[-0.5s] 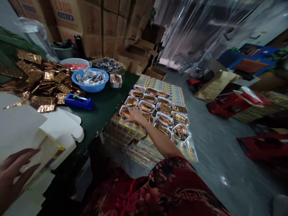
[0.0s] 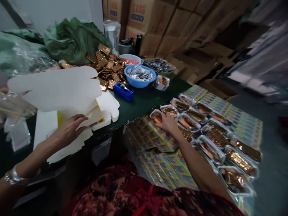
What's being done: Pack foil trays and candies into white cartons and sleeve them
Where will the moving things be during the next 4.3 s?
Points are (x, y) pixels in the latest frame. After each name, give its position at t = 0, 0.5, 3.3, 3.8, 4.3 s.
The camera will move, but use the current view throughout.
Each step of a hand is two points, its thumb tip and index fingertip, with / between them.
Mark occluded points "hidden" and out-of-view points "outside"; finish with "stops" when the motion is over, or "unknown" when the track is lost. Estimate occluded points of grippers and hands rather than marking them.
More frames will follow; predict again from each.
yellow printed carton with white interior: (74, 108) (74, 107) (85, 104) (85, 103) (89, 107)
foil tray with gold packet: (158, 117) (160, 116) (97, 111) (94, 111) (94, 111)
left hand: (87, 124)/(90, 119) (89, 117)/(92, 116) (71, 111)/(83, 110) (57, 108)/(61, 105) unknown
right hand: (156, 123)/(162, 113) (157, 121)/(161, 111) (105, 121)/(105, 114) (107, 102)/(108, 96) (106, 96)/(103, 94)

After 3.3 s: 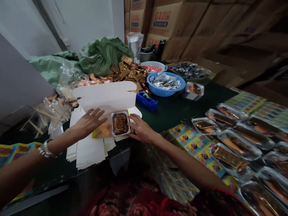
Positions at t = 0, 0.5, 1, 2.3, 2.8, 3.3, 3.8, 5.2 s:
yellow printed carton with white interior: (109, 115) (109, 115) (112, 118) (112, 131) (105, 112) (103, 115) (100, 117) (104, 114)
left hand: (97, 121)/(107, 121) (86, 118)/(89, 115) unknown
right hand: (128, 134)/(127, 126) (130, 115)/(132, 108) (129, 108)/(126, 105) (118, 152)/(117, 131) (112, 110)/(111, 105) (109, 110)/(107, 108) (108, 113)/(104, 109) (109, 114)/(101, 114)

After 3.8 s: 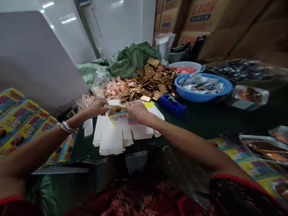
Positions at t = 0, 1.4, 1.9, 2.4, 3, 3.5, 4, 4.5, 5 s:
yellow printed carton with white interior: (122, 115) (127, 112) (130, 112) (134, 112) (133, 113) (134, 114) (130, 117) (132, 117) (130, 117)

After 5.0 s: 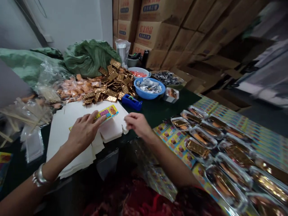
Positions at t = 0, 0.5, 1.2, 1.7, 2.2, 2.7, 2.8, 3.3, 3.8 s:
yellow printed carton with white interior: (98, 120) (99, 116) (100, 115) (98, 118) (95, 116) (102, 123) (100, 120) (98, 114) (103, 137)
left hand: (97, 124)/(106, 116) (96, 120)/(100, 112) (94, 115)/(96, 108) (94, 114)/(95, 108) (86, 123)/(86, 108) (93, 133)/(94, 119) (92, 132)/(92, 117) (85, 128)/(87, 113) (83, 157)/(76, 141)
right hand: (126, 117)/(127, 119) (102, 115)/(107, 121) (137, 97)/(141, 102) (143, 99)/(145, 103) (136, 111)/(140, 112) (97, 130)/(103, 134) (96, 128)/(102, 132) (104, 120)/(108, 121) (115, 132)/(119, 121)

